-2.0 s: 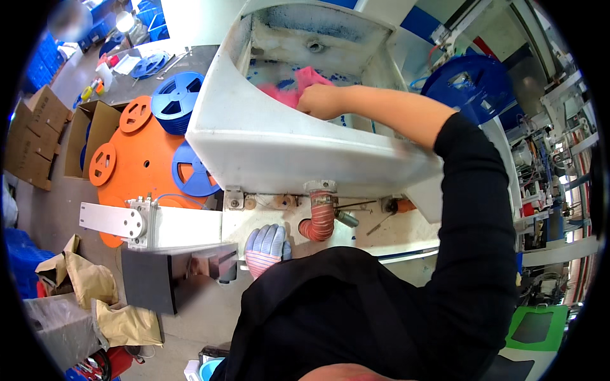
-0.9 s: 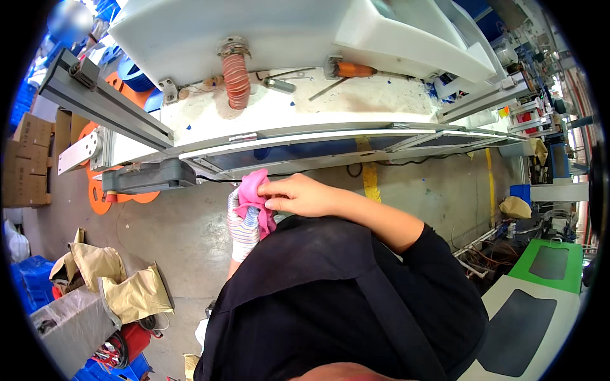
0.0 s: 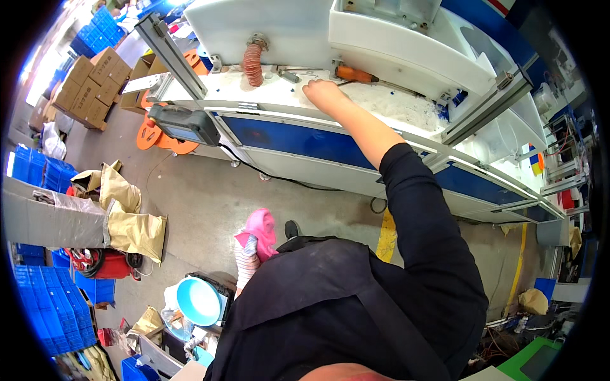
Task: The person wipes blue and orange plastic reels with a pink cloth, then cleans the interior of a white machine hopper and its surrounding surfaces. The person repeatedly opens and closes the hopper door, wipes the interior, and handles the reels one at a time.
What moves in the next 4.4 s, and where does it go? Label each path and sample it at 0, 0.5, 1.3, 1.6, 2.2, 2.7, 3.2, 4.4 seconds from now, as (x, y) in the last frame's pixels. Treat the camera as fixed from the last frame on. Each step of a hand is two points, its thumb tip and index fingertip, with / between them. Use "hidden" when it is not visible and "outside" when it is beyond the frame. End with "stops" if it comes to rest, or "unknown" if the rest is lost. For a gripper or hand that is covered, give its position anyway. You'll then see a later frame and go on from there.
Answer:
pink cloth: (260, 231) (259, 216) (281, 198) (268, 204) (269, 211) (234, 203) (173, 117) (179, 89)
thin flat metal rod: (339, 84) (365, 104) (405, 140) (401, 136) (400, 140) (380, 114) (358, 92) (353, 100)
left hand: (252, 235)/(254, 226) (249, 223)/(251, 217) (278, 201)/(277, 195) (265, 207)/(265, 203) (267, 212)/(266, 208) (224, 198)/(226, 196) (170, 116)/(168, 114) (180, 74)/(153, 81)
right hand: (317, 95)/(313, 92) (341, 98)/(337, 95) (407, 159)/(403, 158) (403, 157)/(398, 156) (400, 160)/(393, 158) (391, 140)/(388, 140) (376, 116)/(376, 111) (373, 125)/(371, 116)

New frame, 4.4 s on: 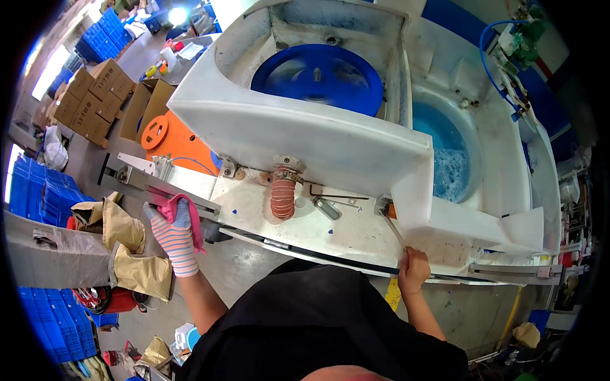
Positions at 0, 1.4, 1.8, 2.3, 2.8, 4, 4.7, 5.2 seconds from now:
pink cloth: (185, 215) (347, 330) (369, 312) (384, 289) outside (435, 318) hidden hidden
thin flat metal rod: (394, 231) (408, 257) (408, 257) hidden hidden hidden hidden hidden
clear plastic measuring jug: (516, 271) (516, 271) (504, 311) (424, 314) hidden hidden hidden hidden
hinged machine door with blue window: (319, 260) (319, 260) (319, 260) (351, 254) (339, 310) (479, 278) (413, 283) (413, 283)
left hand: (182, 198)/(148, 198) (348, 323)/(347, 318) (375, 293)/(373, 290) (374, 278)/(379, 276) (345, 377)/(340, 377) (430, 316)/(442, 303) unknown
right hand: (407, 256)/(408, 249) (515, 280)/(526, 274) (507, 311)/(506, 306) (421, 299)/(419, 295) (389, 268)/(385, 261) (404, 259)/(401, 252) (364, 214)/(368, 213) (358, 216)/(359, 216)

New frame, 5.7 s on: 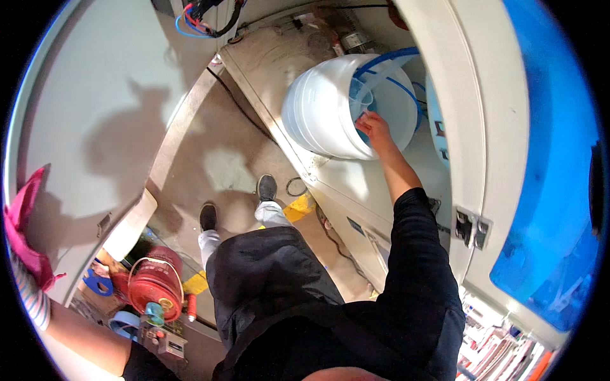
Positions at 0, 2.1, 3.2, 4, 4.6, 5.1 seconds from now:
pink cloth: (27, 229) (306, 170) (344, 208) (381, 336) (220, 111) hidden
clear plastic measuring jug: (360, 97) (576, 273) (482, 361) (494, 319) stops
grey cabinet door: (95, 133) hidden (298, 95) (310, 107) stops

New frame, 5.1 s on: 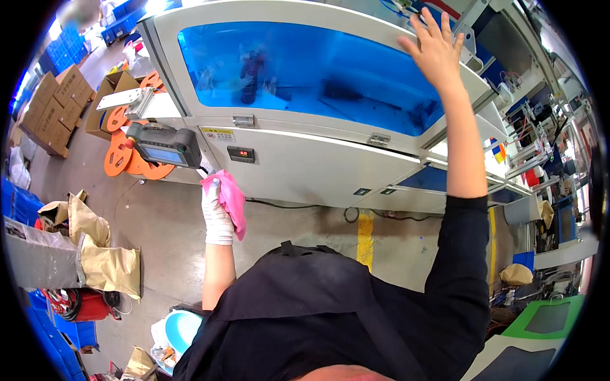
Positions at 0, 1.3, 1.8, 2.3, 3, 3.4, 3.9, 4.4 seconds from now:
pink cloth: (230, 199) (263, 221) (220, 197) (194, 116) (195, 102) (194, 105) (196, 137) (195, 116)
thin flat metal rod: hidden (335, 108) (329, 112) (288, 55) outside (279, 4) (279, 9) (278, 14)
hinged machine door with blue window: (305, 74) (291, 167) stops
left hand: (213, 179)/(219, 173) (260, 210)/(268, 211) (220, 183)/(222, 183) (195, 118)/(193, 98) (202, 106)/(196, 93) (196, 114)/(186, 99) (198, 141)/(189, 137) (195, 128)/(185, 111)
right hand: (405, 34)/(414, 17) (343, 123)/(340, 118) (355, 132)/(354, 127) (348, 96)/(343, 88) (315, 2)/(313, 2) (299, 13)/(296, 13) (296, 21)/(295, 20) (285, 26)/(284, 29)

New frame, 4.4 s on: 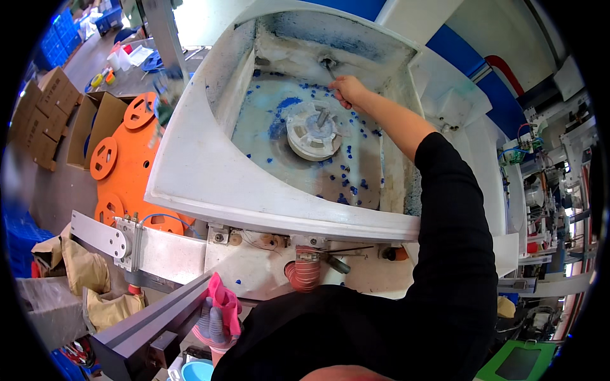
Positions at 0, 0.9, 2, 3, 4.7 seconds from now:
pink cloth: (225, 303) (226, 302) (227, 301) (227, 301) (380, 334)
thin flat metal rod: (332, 74) (339, 74) hidden (370, 112) hidden
left hand: (229, 314)/(214, 310) (240, 318)/(216, 303) (225, 312)/(219, 304) (241, 314)/(219, 289) outside/(360, 308)
right hand: (333, 85)/(329, 88) (347, 86)/(345, 87) (338, 84)/(338, 83) (399, 106)/(392, 105) (357, 335)/(385, 323)

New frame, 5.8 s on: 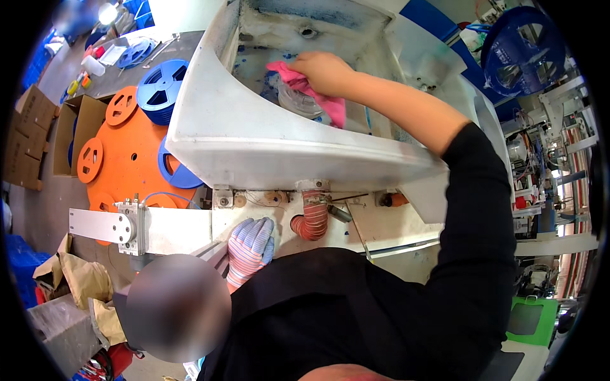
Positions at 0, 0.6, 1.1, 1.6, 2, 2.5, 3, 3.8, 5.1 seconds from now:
pink cloth: (310, 88) (478, 167) (402, 242) (376, 216) (387, 218) (261, 327) (165, 328) (140, 327) (140, 297)
left hand: (270, 238)/(271, 221) (266, 235)/(270, 222) (288, 303)/(295, 296) (269, 353)/(267, 350) (259, 358)/(259, 354) (194, 355)/(180, 343) (151, 320)/(151, 310) (134, 335)/(137, 318) (122, 312)/(131, 301)
right hand: (314, 86)/(304, 83) (503, 167)/(507, 139) (405, 244)/(413, 229) (389, 237)/(406, 225) (404, 214)/(407, 206) (275, 315)/(264, 299) (168, 343)/(155, 325) (153, 327)/(145, 323) (140, 295)/(131, 281)

